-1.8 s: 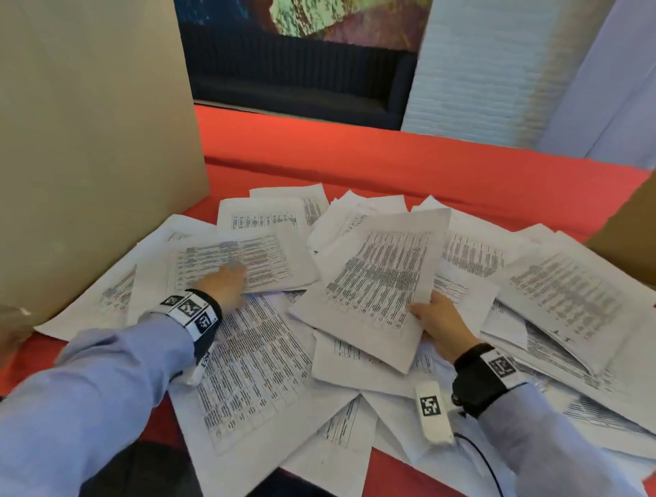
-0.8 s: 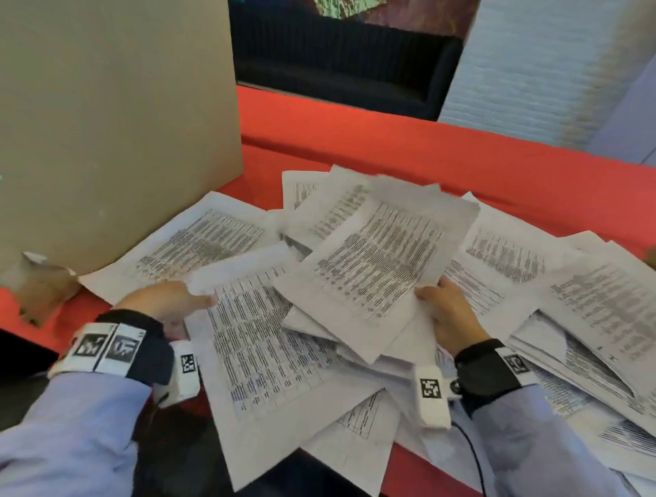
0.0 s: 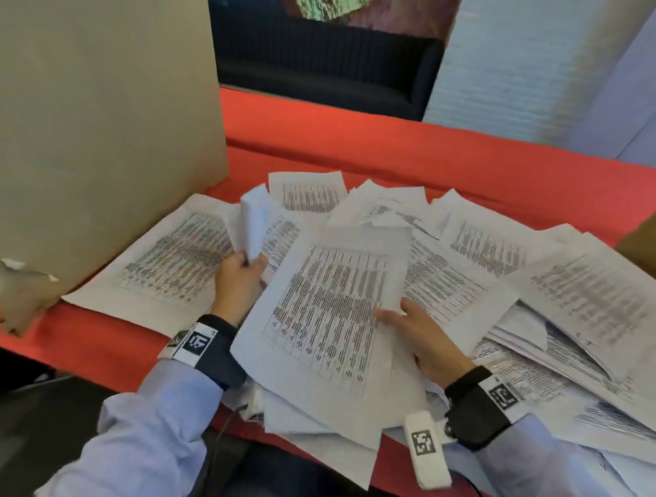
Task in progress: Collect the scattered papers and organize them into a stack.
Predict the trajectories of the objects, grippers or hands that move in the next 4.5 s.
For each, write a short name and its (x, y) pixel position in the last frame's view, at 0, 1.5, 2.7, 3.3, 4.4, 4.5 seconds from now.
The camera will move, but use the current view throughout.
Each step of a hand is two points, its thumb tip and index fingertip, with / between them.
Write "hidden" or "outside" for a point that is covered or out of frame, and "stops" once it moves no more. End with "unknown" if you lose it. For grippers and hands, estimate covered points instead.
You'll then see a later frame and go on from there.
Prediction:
first stack of printed papers: (328, 318) (343, 304) (400, 233) (373, 236) (384, 272) (384, 275)
left hand: (268, 253)/(271, 268) (306, 231)/(302, 241) (348, 208)/(340, 208) (323, 207)/(312, 192) (286, 264)/(277, 259) (285, 208)/(276, 212)
right hand: (377, 314)/(372, 304) (423, 302)/(412, 297) (426, 242)/(426, 233) (414, 259)/(413, 250) (417, 290)/(416, 289) (417, 290)/(414, 289)

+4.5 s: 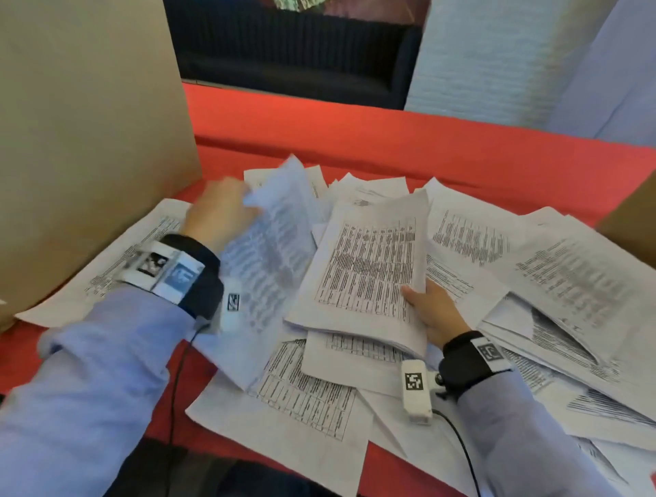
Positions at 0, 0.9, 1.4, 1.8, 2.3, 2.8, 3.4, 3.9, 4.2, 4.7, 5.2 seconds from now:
first stack of printed papers: (367, 272) (345, 287) (337, 285) (341, 285) (331, 277) (319, 285) (343, 301) (339, 291) (341, 285) (371, 263) (362, 299)
printed paper sheet: (118, 261) (118, 261) (141, 261) (273, 218) hidden hidden hidden hidden hidden hidden hidden
printed paper sheet: (297, 400) (297, 400) (297, 400) (297, 400) (297, 400) (297, 400) (297, 400) (297, 400) (297, 400) (275, 377) (346, 177)
left hand: (256, 209)/(246, 214) (301, 272)/(281, 256) (208, 278)/(193, 258) (314, 230)/(307, 238) (262, 252)/(242, 268) (294, 256)/(262, 237) (217, 130)/(213, 127) (288, 251)/(268, 252) (305, 255)/(292, 257) (265, 290)/(260, 281) (278, 170)/(276, 179)
right hand: (401, 286)/(399, 284) (378, 259)/(371, 268) (381, 288)/(375, 288) (382, 289)/(375, 291) (381, 285)/(372, 288) (363, 298)/(356, 291) (382, 292)/(376, 288) (385, 260)/(379, 263) (372, 289)/(371, 278) (402, 287)/(393, 280) (389, 287)/(386, 274)

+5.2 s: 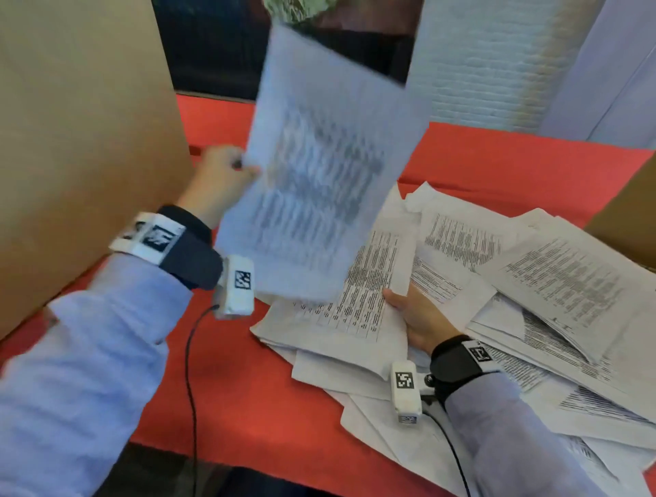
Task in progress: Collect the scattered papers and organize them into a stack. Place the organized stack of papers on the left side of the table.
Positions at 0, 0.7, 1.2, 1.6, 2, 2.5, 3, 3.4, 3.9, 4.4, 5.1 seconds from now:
first stack of printed papers: (354, 302) (345, 281) (374, 117) (352, 195) (340, 246) (305, 239) (340, 276) (348, 294) (360, 221) (345, 213) (192, 286)
left hand: (266, 176)/(264, 185) (301, 276)/(294, 257) (273, 153)/(249, 117) (284, 190)/(289, 183) (301, 211)/(301, 208) (286, 264)/(295, 260) (300, 269)/(300, 266) (303, 264)/(294, 257) (286, 185)/(285, 171) (277, 212)/(274, 199) (152, 257)/(150, 262)
right hand: (380, 290)/(378, 277) (372, 287)/(368, 277) (399, 171)/(399, 154) (376, 208)/(386, 188) (392, 226)/(387, 232) (438, 275)/(446, 272) (418, 287)/(435, 319) (378, 304)/(378, 289) (399, 221)/(404, 206) (365, 248)/(368, 240) (279, 325)/(297, 278)

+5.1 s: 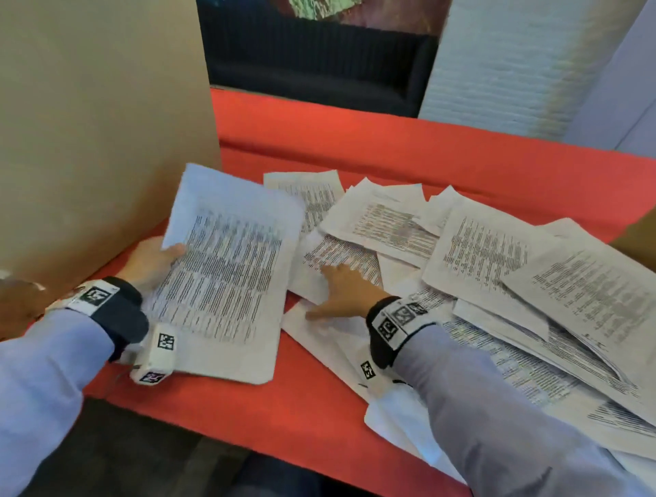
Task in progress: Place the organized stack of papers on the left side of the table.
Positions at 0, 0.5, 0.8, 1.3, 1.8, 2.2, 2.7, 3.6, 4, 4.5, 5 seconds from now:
first stack of printed papers: (220, 275) (220, 297) (204, 295) stops
second stack of printed papers: (336, 261) (336, 261) (355, 233) (338, 287) (271, 165) (296, 193) (405, 269) (380, 257) (368, 258) (380, 271) (389, 280)
printed paper sheet: (484, 258) (484, 258) (484, 258) (484, 258) (484, 258) (484, 258) (484, 258) (484, 258) (486, 272) (383, 256) hidden
left hand: (185, 244)/(182, 248) (233, 249)/(221, 241) (280, 207)/(290, 253) (321, 268)/(319, 274) (228, 174)/(229, 174) (274, 236)/(284, 229) (355, 284)/(367, 284) (352, 275)/(353, 270) (343, 277)/(339, 265) (332, 264)/(344, 277) (351, 280)/(351, 283)
right hand: (305, 318)/(322, 273) (340, 296)/(339, 294) (361, 252)/(363, 256) (330, 344)/(315, 337) (329, 378)/(330, 313) (461, 170)/(448, 160) (474, 230)/(436, 225) (463, 321)/(461, 276) (493, 256)/(479, 255) (408, 312)/(366, 302) (503, 340)/(501, 297)

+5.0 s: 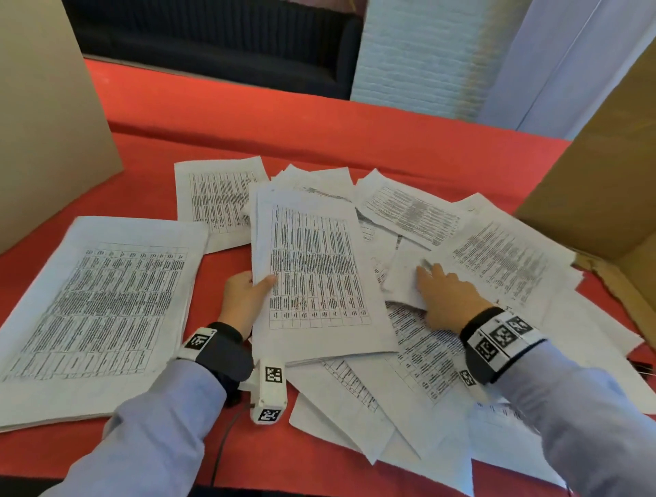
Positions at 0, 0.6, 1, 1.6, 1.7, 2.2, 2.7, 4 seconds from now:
second stack of printed papers: (316, 272) (312, 297) (312, 284) (308, 281) (298, 255) (335, 227) (321, 210) (260, 257)
left hand: (274, 276)/(277, 279) (263, 265)/(272, 260) (260, 273)/(265, 263) (263, 282)/(272, 263) (248, 264)/(262, 244) (295, 216)/(289, 207) (280, 219)/(268, 221) (263, 287)/(271, 272)
right hand: (426, 316)/(423, 275) (349, 307)/(307, 304) (355, 310)/(343, 323) (346, 292)/(345, 288) (349, 274)/(348, 261) (361, 226)/(365, 213) (357, 292)/(361, 286) (367, 329)/(327, 340)

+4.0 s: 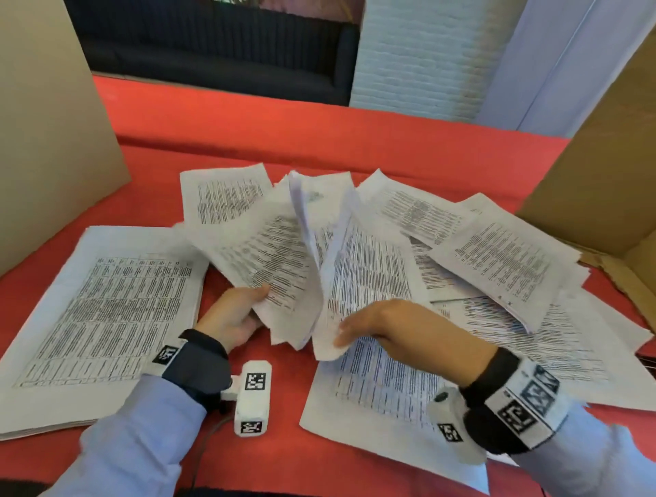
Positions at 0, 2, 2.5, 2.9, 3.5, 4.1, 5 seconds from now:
second stack of printed papers: (266, 261) (341, 248) (291, 261) (297, 271) (306, 293) (297, 259) (351, 302)
right hand: (374, 329)/(335, 340) (348, 258)/(349, 241) (401, 307)/(380, 269) (430, 184)/(435, 179) (278, 268)/(297, 255) (430, 270)/(419, 272) (359, 223)/(355, 225)

